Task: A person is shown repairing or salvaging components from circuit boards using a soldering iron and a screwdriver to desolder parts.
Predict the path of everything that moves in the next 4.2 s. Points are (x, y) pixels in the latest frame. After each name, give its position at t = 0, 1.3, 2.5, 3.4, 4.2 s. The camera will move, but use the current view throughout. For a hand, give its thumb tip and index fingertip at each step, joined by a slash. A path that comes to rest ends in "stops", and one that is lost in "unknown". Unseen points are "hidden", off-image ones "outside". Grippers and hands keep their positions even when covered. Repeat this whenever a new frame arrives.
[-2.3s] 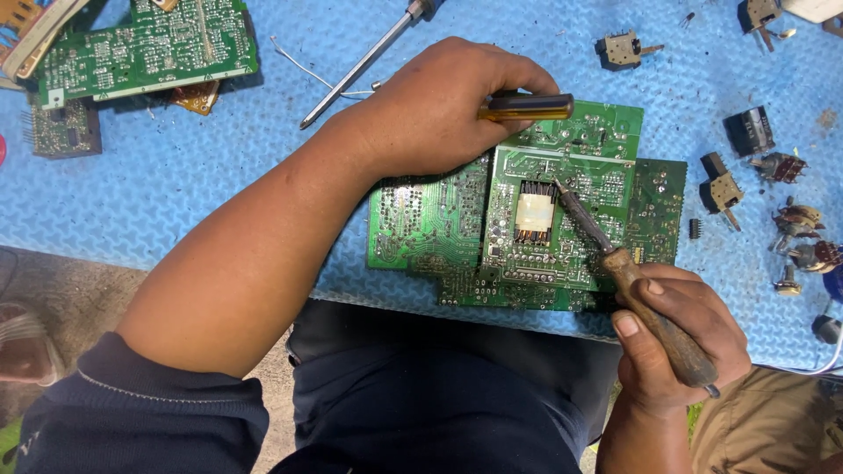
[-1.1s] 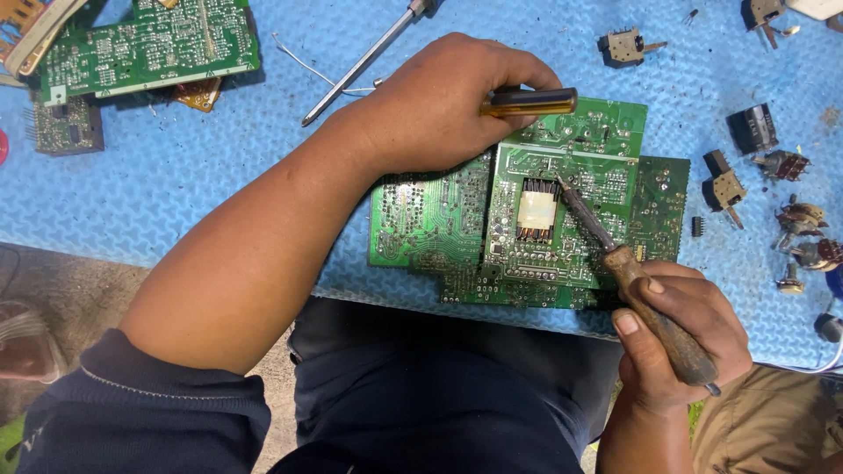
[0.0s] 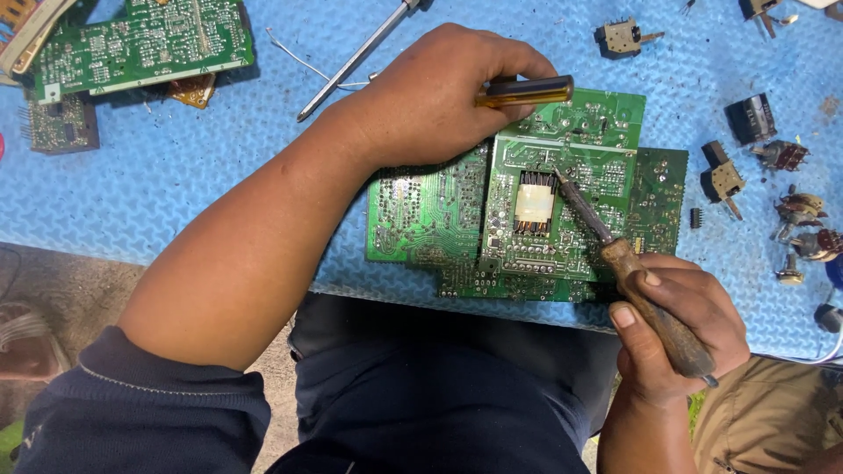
amber-handled screwdriver: (487, 96) (489, 95) (488, 96) outside (492, 64)
left hand: (528, 108)/(554, 89) (525, 109)/(553, 85) (526, 108)/(555, 89) outside/(503, 4) (534, 101)/(524, 105)
right hand: (619, 306)/(650, 282) (616, 304)/(647, 281) (615, 304)/(642, 276) (609, 299)/(632, 277) (631, 296)/(654, 263)

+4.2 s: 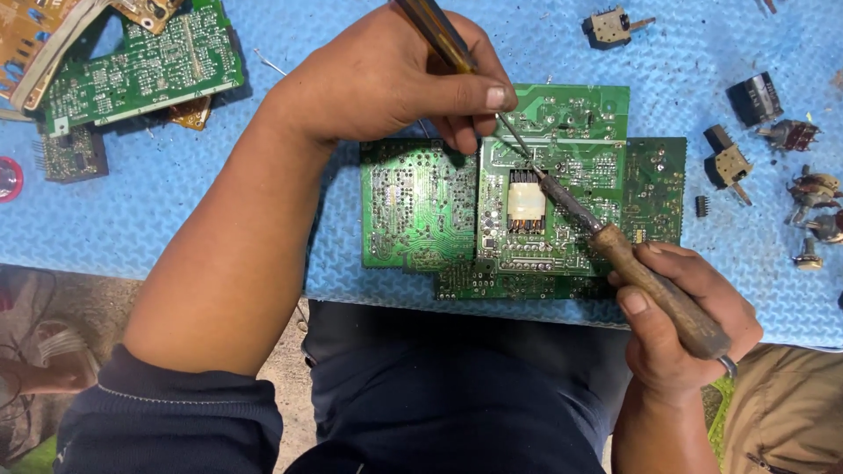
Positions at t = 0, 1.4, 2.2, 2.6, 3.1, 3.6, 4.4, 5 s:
wooden-handled soldering iron: (630, 265) (621, 271) (601, 276) (603, 276) (602, 276) (604, 276) (688, 281) (644, 254)
amber-handled screwdriver: (464, 66) (492, 60) (497, 59) (498, 59) (516, 57) (515, 54) (512, 55) (492, 43)
left hand: (507, 100)/(501, 104) (530, 91)/(501, 105) (538, 95)/(491, 107) (539, 98)/(492, 110) (549, 92)/(515, 97) (546, 86)/(520, 91) (540, 83)/(522, 91) (526, 63)/(511, 79)
right hand: (630, 289)/(654, 254) (609, 299)/(634, 272) (582, 310)/(596, 294) (580, 309)/(591, 297) (581, 310)/(594, 295) (587, 307)/(597, 295) (721, 303)/(712, 261) (666, 279)/(668, 236)

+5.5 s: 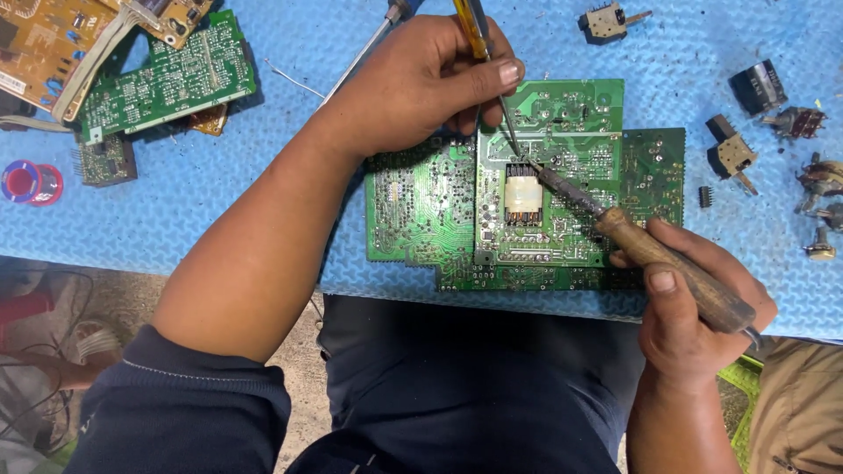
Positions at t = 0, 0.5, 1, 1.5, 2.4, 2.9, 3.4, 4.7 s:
wooden-handled soldering iron: (637, 245) (635, 247) (635, 247) (634, 247) (626, 255) stops
right hand: (655, 266)/(662, 223) (651, 271)/(661, 231) (653, 271)/(660, 228) (653, 271)/(661, 228) (637, 277)/(648, 245) stops

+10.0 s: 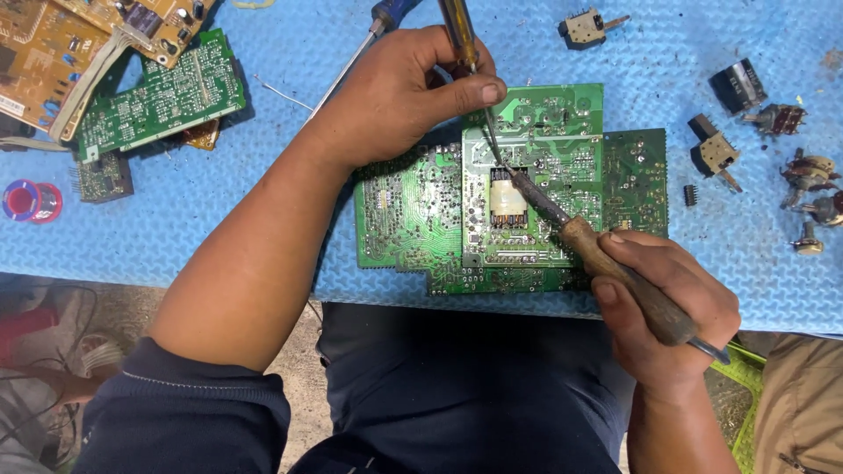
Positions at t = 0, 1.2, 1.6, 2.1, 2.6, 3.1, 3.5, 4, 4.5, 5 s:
wooden-handled soldering iron: (598, 255) (593, 266) (586, 260) (590, 258) (589, 255) (591, 254) (595, 251) (598, 250) (599, 249) (624, 248)
amber-handled screwdriver: (469, 62) (459, 46) (455, 40) (445, 27) (440, 77) (452, 94) (453, 90) stops
left hand: (498, 87)/(492, 85) (488, 68)/(489, 69) (482, 59)/(483, 62) (473, 43)/(466, 61) (449, 80)/(412, 92) (475, 95)/(471, 93) stops
right hand: (605, 277)/(615, 248) (605, 294)/(617, 259) (592, 291)/(610, 256) (598, 283)/(613, 249) (596, 282)/(614, 247) (596, 280)/(616, 243) (603, 279)/(621, 243) (605, 277)/(624, 236) (606, 278)/(626, 236) (638, 280)/(660, 237)

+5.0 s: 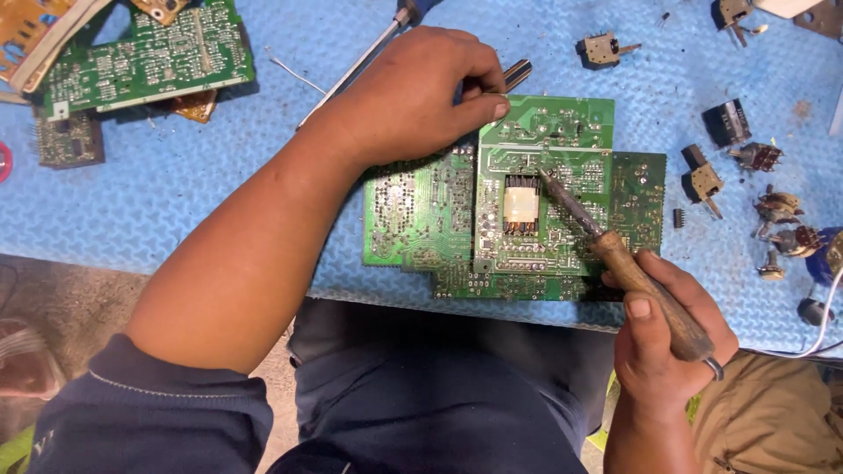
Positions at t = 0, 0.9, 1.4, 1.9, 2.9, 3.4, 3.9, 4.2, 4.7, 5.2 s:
wooden-handled soldering iron: (624, 266) (626, 270) (642, 271) (649, 279) (706, 261) (708, 265) (676, 265) (663, 261) (653, 248) (638, 251)
amber-handled screwdriver: (479, 92) (489, 94) (478, 100) (477, 104) (436, 90) (471, 89) (489, 97) (488, 95) (489, 89) (490, 88)
green circuit board with cream transformer: (544, 186) (546, 189) (521, 183) (520, 186) (462, 172) (502, 178) (536, 187) (553, 194) (551, 181) (551, 181)
left hand: (503, 109)/(492, 103) (510, 107)/(502, 101) (486, 102)/(482, 87) (485, 108)/(480, 92) (420, 109)/(421, 97) (469, 100)/(460, 95) (496, 106)/(495, 89) (506, 110)/(500, 91) (513, 100)/(509, 93) (512, 100)/(507, 95)
right hand: (638, 297)/(656, 258) (625, 289)/(638, 255) (639, 296)/(651, 253) (642, 302)/(657, 259) (709, 293)/(703, 248) (716, 293)/(706, 245) (685, 296)/(684, 251) (677, 284)/(669, 243) (676, 269)/(675, 230) (655, 272)/(662, 234)

